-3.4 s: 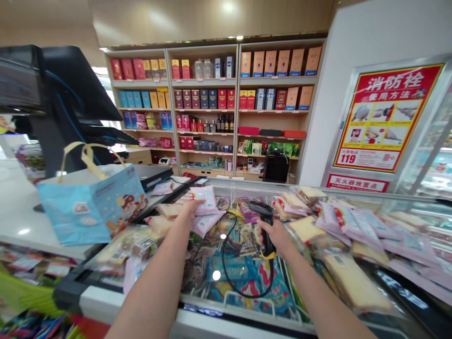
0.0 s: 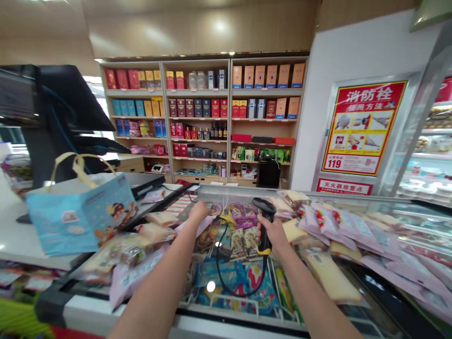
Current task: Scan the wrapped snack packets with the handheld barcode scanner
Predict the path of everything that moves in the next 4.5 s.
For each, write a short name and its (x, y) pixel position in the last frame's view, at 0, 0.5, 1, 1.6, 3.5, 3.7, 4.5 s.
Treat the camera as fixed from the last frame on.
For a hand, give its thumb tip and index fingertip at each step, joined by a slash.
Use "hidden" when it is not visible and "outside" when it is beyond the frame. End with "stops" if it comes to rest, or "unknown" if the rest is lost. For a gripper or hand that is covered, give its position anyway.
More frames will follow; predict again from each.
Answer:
black and yellow barcode scanner: (266, 222) (251, 232) (242, 242) (242, 241) (278, 227) (256, 225) (250, 229)
pink snack packet: (201, 224) (202, 226) (209, 212) (213, 214) hidden hidden hidden
left hand: (213, 214)/(209, 208) (205, 224)/(200, 216) (209, 208)/(207, 205) (213, 210)/(210, 208) (212, 206)/(205, 202) unknown
right hand: (255, 214)/(260, 221) (240, 224)/(246, 231) (231, 238)/(236, 243) (232, 238)/(237, 244) (266, 221)/(273, 225) (244, 218)/(251, 223) (239, 226)/(246, 229)

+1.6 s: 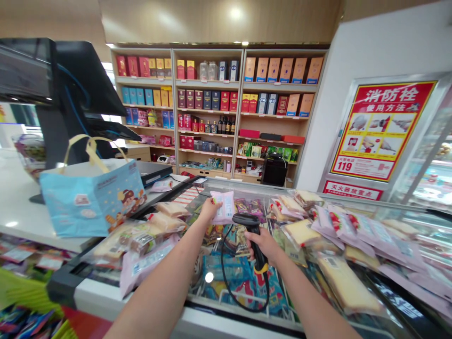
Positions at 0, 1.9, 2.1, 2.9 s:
black and yellow barcode scanner: (253, 237) (291, 226) (268, 221) (261, 225)
right hand: (242, 233)/(246, 240) (279, 218)/(286, 223) (255, 214)/(261, 219) (250, 221)/(256, 225)

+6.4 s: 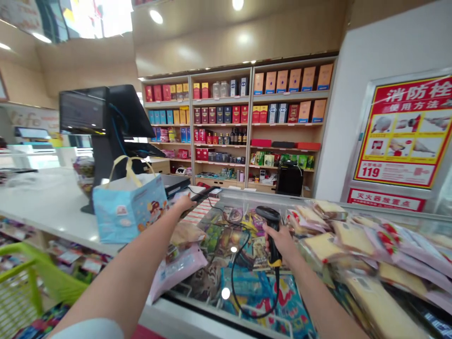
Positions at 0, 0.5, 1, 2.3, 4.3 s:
black and yellow barcode scanner: (272, 231) (274, 240) (272, 238) (280, 241) (388, 249)
pink snack packet: (179, 197) hidden hidden (257, 221) (359, 214)
right hand: (261, 224)/(267, 232) (264, 238)/(268, 251) (260, 238)/(267, 251) (270, 237)/(273, 246) (371, 236)/(375, 242)

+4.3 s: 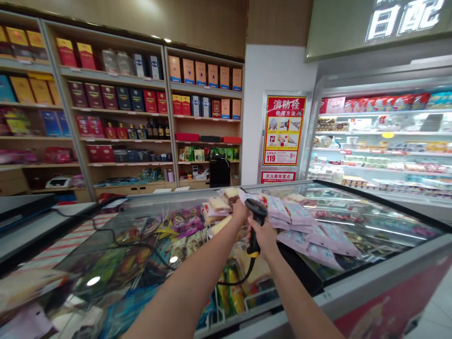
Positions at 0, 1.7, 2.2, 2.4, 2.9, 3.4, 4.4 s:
black and yellow barcode scanner: (256, 222) hidden (180, 240) (179, 241) (170, 246) (166, 256) (172, 254)
pink snack packet: (247, 199) (248, 214) stops
clear-wrapped sandwich packet: (28, 287) (28, 287) (75, 256) (90, 246) (122, 224) (134, 230) (139, 227)
left hand: (248, 203)/(250, 203) (93, 235)/(72, 246) unknown

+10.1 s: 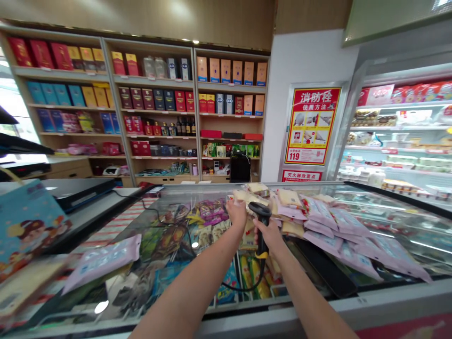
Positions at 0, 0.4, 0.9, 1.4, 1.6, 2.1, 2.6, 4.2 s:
black and yellow barcode scanner: (261, 224) (229, 230) (196, 233) (199, 236) (196, 240) (196, 243) (194, 245) (281, 223)
clear-wrapped snack packet with barcode: (244, 200) (251, 217) (251, 217) (251, 217) (251, 217) (251, 217) (251, 217) hidden
pink snack packet: (104, 261) (104, 261) (109, 264) (158, 209) (172, 210) (172, 213) (172, 213) (263, 201)
left hand: (244, 203)/(237, 202) (193, 210)/(188, 207) (119, 228)/(118, 224) (164, 212)/(161, 210) (178, 216)/(171, 210) (177, 220)/(171, 213) (177, 220)/(171, 213) (259, 199)/(252, 191)
right hand: (251, 219)/(256, 223) (217, 226)/(224, 231) (183, 231)/(191, 236) (187, 234)/(194, 239) (184, 239)/(190, 241) (183, 242)/(191, 245) (184, 243)/(190, 249) (270, 216)/(274, 220)

